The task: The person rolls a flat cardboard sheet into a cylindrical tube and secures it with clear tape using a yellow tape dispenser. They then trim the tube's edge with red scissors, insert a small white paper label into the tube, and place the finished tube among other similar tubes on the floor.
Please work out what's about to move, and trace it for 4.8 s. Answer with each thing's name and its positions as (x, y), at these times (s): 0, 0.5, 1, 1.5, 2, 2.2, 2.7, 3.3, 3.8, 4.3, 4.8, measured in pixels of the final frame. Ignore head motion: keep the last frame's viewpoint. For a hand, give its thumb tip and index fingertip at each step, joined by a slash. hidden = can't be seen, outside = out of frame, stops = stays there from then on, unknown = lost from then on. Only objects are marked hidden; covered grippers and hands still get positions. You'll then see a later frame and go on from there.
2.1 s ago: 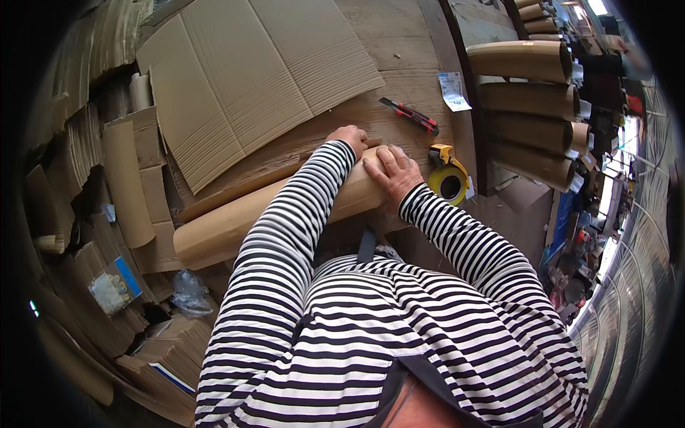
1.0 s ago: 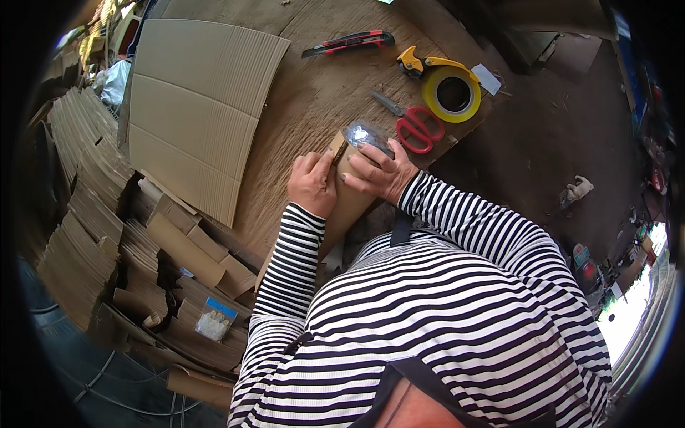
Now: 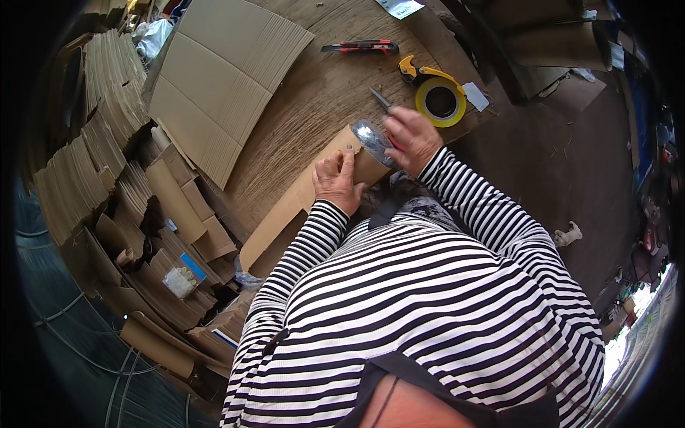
rolled brown cardboard tube: (312, 198) (312, 204) (306, 205) (304, 208) (304, 208) (303, 207) (301, 201) (302, 199) (324, 198) (316, 189) (308, 164)
yellow tape dispenser with tape roll: (437, 95) (431, 94) (401, 128) (379, 140) (379, 136) (392, 132) (404, 174) (392, 181) (437, 223) (401, 180) (377, 163)
left hand: (363, 187)/(352, 149) (364, 184)/(351, 147) (371, 178)/(364, 142) (377, 178)/(369, 143) (378, 177)/(371, 144) (378, 178)/(373, 146) (376, 174)/(362, 134) (375, 172)/(354, 119) (370, 175)/(351, 122) (353, 161)/(340, 109) (330, 119)/(336, 95)
right hand: (391, 153)/(386, 120) (439, 88)/(442, 72) (409, 128)/(402, 87) (378, 139)/(377, 101) (367, 136)/(374, 95) (374, 132)/(387, 109) (407, 190)/(414, 148) (397, 199)/(399, 155) (442, 250)/(443, 216) (408, 204)/(404, 172) (388, 192)/(385, 155)

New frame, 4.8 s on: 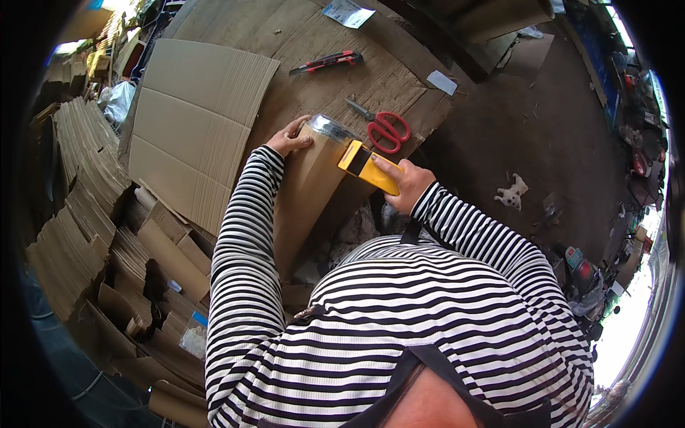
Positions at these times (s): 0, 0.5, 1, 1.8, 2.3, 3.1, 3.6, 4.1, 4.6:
rolled brown cardboard tube: (302, 190) (305, 197) (314, 201) (275, 189) (252, 189) (257, 168) (289, 207) (267, 205) (258, 199)
yellow tape dispenser with tape roll: (370, 169) (376, 174) (409, 198) (332, 150) (342, 149) (323, 130) (346, 169) (348, 170) (355, 165)
left hand: (313, 140)/(312, 117) (341, 174)/(303, 126) (349, 174)/(310, 131) (285, 144)/(263, 113) (300, 145)/(259, 107) (265, 125)/(260, 99) (306, 171)/(284, 135) (310, 162)/(275, 129) (296, 162)/(267, 121)
right hand: (388, 195)/(376, 159) (391, 198)/(379, 164) (432, 230)/(418, 186) (352, 176)/(335, 140) (366, 178)/(351, 136) (340, 149)/(326, 120) (365, 192)/(351, 159) (373, 195)/(353, 156) (377, 185)/(359, 156)

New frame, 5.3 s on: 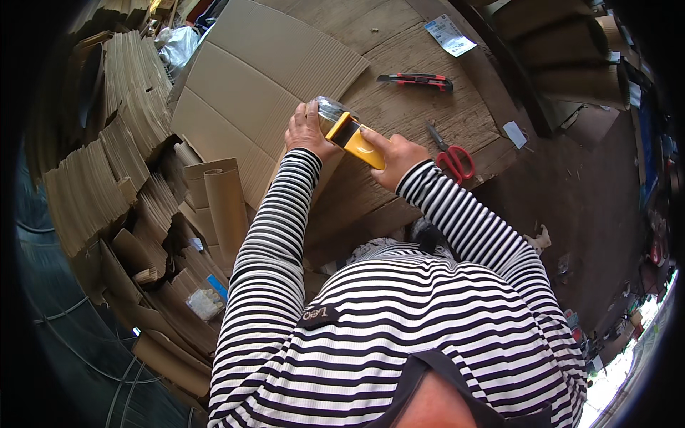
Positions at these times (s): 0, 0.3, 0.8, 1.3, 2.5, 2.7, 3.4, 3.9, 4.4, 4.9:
rolled brown cardboard tube: (304, 171) (305, 171) (303, 161) (355, 224) (314, 204) (301, 197) (282, 208) (281, 186) (317, 211) (321, 228)
yellow tape dispenser with tape roll: (358, 141) (418, 184) (368, 138) (422, 205) (385, 171) (354, 165) (377, 179) (345, 155) (377, 175) (364, 187)
left hand: (346, 143)/(312, 100) (343, 147)/(314, 101) (323, 129)/(305, 89) (362, 172)/(357, 146) (327, 176)/(297, 139) (291, 160)/(267, 138) (315, 168)/(279, 138) (289, 163)/(262, 129) (317, 170)/(316, 140) (340, 188)/(317, 156)
right hand: (375, 170)/(365, 133) (433, 210)/(425, 173) (381, 153)/(372, 125) (438, 227)/(427, 196) (406, 189)/(388, 162) (380, 182)/(358, 156) (405, 202)/(381, 165) (366, 171)/(350, 145) (397, 191)/(380, 162) (387, 205)/(368, 176)

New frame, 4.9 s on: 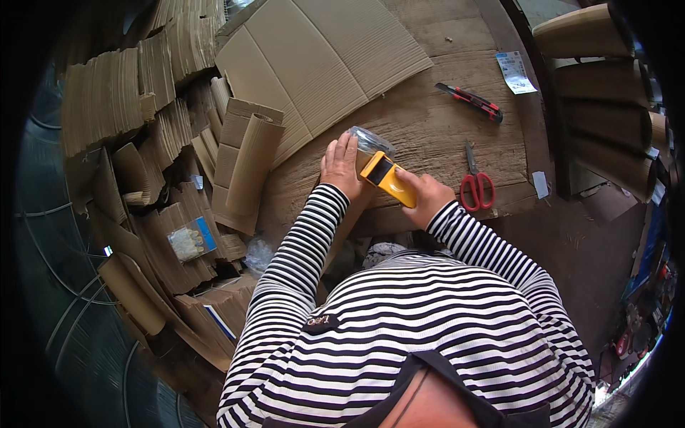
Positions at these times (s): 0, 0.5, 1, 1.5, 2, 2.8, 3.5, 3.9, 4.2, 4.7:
rolled brown cardboard tube: (332, 205) (337, 204) (320, 182) (298, 181) (303, 172) (372, 218) (329, 207) (335, 188) (318, 176) (309, 172)
yellow tape dispenser with tape roll: (390, 180) (456, 222) (389, 167) (358, 151) (381, 147) (445, 210) (458, 219) (418, 181) (375, 155) (359, 145)
left hand: (363, 173)/(353, 135) (377, 176)/(349, 130) (324, 143)/(297, 116) (334, 151)/(302, 112) (320, 147)/(294, 106) (390, 169)/(390, 145) (384, 178)/(358, 135) (363, 164)/(342, 118) (337, 144)/(324, 107) (336, 147)/(326, 110)
right hand: (405, 205)/(398, 171) (475, 250)/(466, 212) (409, 190)/(394, 160) (378, 174)/(364, 143) (403, 166)/(386, 137) (455, 234)/(451, 199) (478, 248)/(468, 210) (433, 203)/(426, 173) (393, 181)/(384, 149) (376, 172)/(368, 138)

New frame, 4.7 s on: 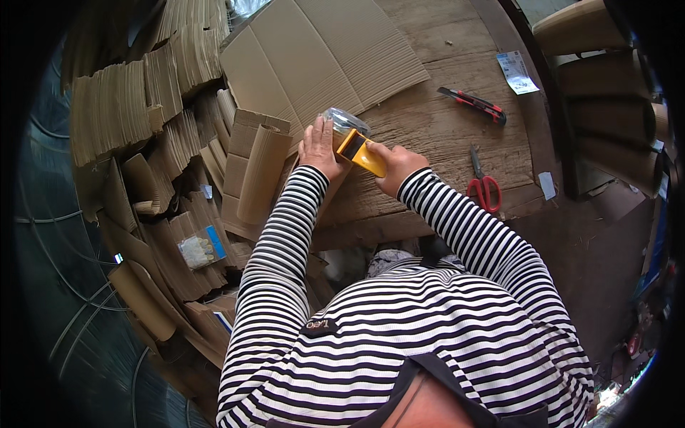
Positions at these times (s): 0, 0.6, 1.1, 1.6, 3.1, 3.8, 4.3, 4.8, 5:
rolled brown cardboard tube: (315, 182) (318, 184) (307, 165) (344, 191) (331, 214) (337, 197) (330, 206) (346, 242) (350, 247)
yellow tape dispenser with tape roll: (363, 153) (431, 195) (355, 140) (457, 195) (448, 169) (464, 243) (410, 216) (475, 242) (443, 205)
left hand: (341, 156)/(329, 119) (351, 159)/(326, 113) (323, 137)/(309, 99) (366, 165)/(347, 122) (401, 212)/(387, 172) (389, 174)/(373, 126) (401, 179)/(379, 129) (408, 228)/(373, 197) (415, 243)/(382, 217)
right hand: (380, 179)/(371, 146) (445, 221)/(437, 184) (367, 153)/(365, 134) (461, 205)/(461, 175) (457, 179)/(444, 155) (467, 241)/(465, 215) (405, 221)/(389, 203) (483, 249)/(460, 224) (455, 212)/(427, 189)

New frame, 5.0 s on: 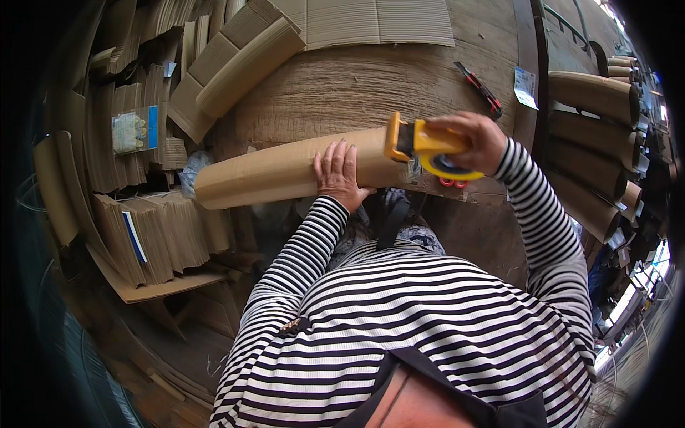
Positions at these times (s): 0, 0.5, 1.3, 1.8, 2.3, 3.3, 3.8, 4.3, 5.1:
rolled brown cardboard tube: (303, 168) (307, 172) (322, 144) (316, 137) (311, 117) (315, 130) (199, 139) (275, 356) (397, 367)
yellow tape dispenser with tape roll: (437, 147) (453, 146) (425, 204) (393, 219) (400, 217) (408, 187) (462, 163) (524, 230) (497, 239)
left hand: (372, 189)/(354, 146) (374, 193)/(356, 156) (386, 157)/(393, 103) (390, 149)/(395, 97) (377, 116)/(370, 68) (206, 172)/(208, 146) (137, 119)/(137, 97) (231, 311)/(255, 408) (340, 390)/(398, 370)
right hand: (445, 159)/(427, 125) (463, 149)/(435, 135) (429, 203)/(430, 177) (393, 214)/(390, 188) (400, 222)/(394, 198) (408, 199)/(425, 165) (469, 169)/(499, 140) (535, 256)/(579, 227) (509, 254)/(541, 214)

